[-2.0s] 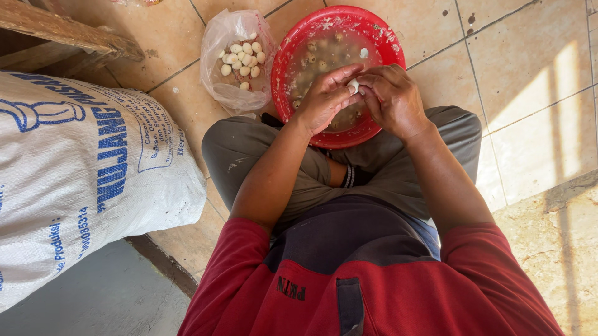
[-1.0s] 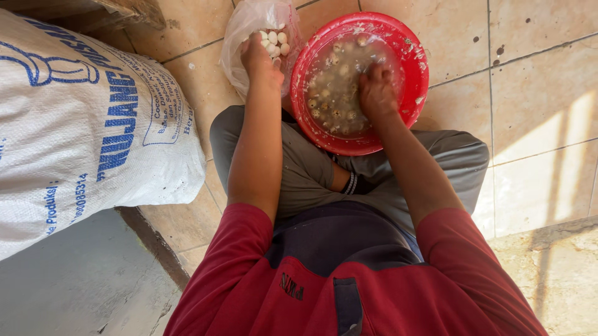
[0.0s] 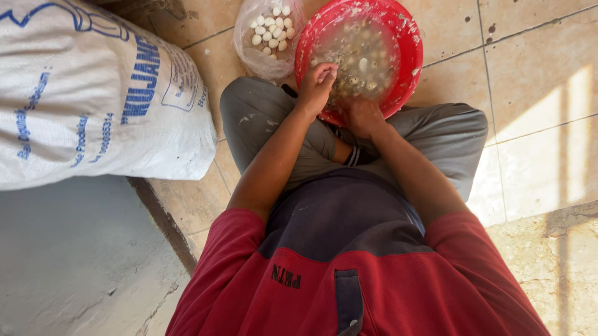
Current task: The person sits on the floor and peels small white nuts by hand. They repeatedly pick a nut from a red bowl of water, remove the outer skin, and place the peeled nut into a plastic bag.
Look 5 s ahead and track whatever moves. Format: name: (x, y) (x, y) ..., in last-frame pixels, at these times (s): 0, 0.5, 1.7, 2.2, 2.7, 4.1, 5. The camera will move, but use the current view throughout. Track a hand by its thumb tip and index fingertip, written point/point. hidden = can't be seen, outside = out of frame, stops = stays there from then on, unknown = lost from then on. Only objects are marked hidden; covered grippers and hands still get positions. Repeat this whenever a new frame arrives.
red plastic bowl: (359, 60) (359, 60) (370, 59) (372, 58) (373, 48) (362, 38) (362, 38)
left hand: (337, 67)/(340, 64) (337, 70)/(340, 65) (304, 62)/(305, 55) (308, 65)/(308, 60) (309, 66)/(310, 65) (335, 56)/(338, 34) (339, 40)/(344, 42)
right hand: (341, 107)/(340, 97) (340, 115)/(341, 109) (326, 120)/(328, 90) (334, 77)/(347, 67) (344, 112)/(356, 107) (358, 73)/(359, 58) (333, 101)/(333, 97)

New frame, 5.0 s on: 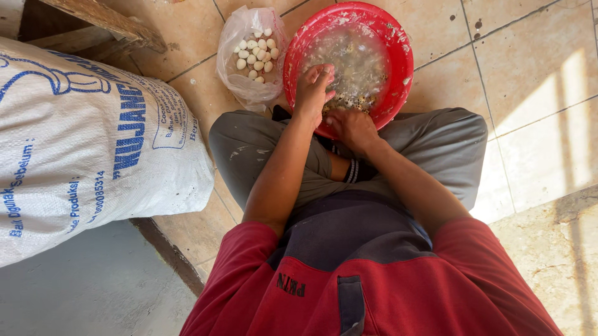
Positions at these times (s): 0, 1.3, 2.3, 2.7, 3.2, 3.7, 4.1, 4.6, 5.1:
small white nut (egg-like): hidden hidden hidden hidden (367, 97) (373, 83) (375, 84) stops
left hand: (327, 69)/(333, 69) (341, 61)/(342, 58) (345, 64)/(344, 62) (359, 83)/(358, 67) (356, 73)/(352, 66) (367, 85)/(373, 75) (368, 87)/(372, 78) (370, 93)/(374, 80) (371, 90)/(380, 75)
right hand: (329, 127)/(328, 122) (348, 132)/(343, 127) (339, 129)/(333, 120) (338, 137)/(328, 127) (358, 104)/(361, 92) (373, 90)/(375, 81) (380, 85)/(379, 80) (385, 85)/(386, 79) (391, 85)/(396, 77)

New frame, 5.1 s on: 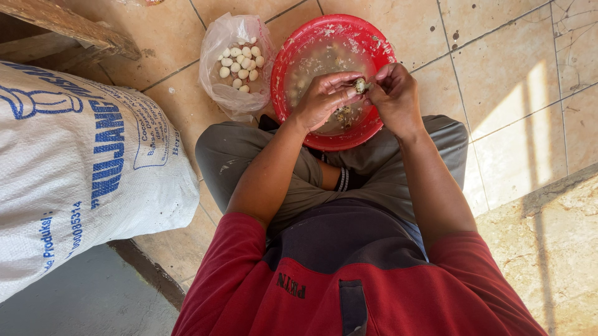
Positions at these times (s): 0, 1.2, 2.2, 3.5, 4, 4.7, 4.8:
right hand: (372, 86)/(377, 78) (372, 81)/(371, 77) (368, 83)/(372, 75) (369, 82)/(370, 75) (368, 89)/(365, 81) (383, 78)/(380, 73) (384, 75)/(380, 73)

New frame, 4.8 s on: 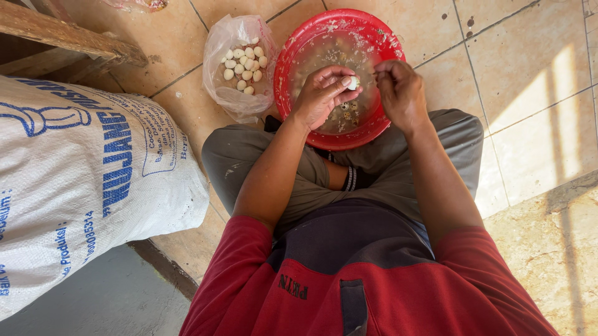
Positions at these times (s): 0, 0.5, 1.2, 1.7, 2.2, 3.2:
small white nut (egg-like): (352, 83) (357, 82) (356, 85) (353, 84) (357, 85) (225, 61)
left hand: (346, 80)/(350, 76) (352, 84)/(350, 77) (349, 78)/(358, 76) (348, 79)/(353, 76) (351, 86)/(354, 74) (222, 56)/(220, 50)
right hand: (383, 71)/(379, 70) (365, 83)/(365, 77) (370, 83)/(370, 77) (368, 85)/(365, 77) (369, 80)/(369, 75) (343, 108)/(338, 97)

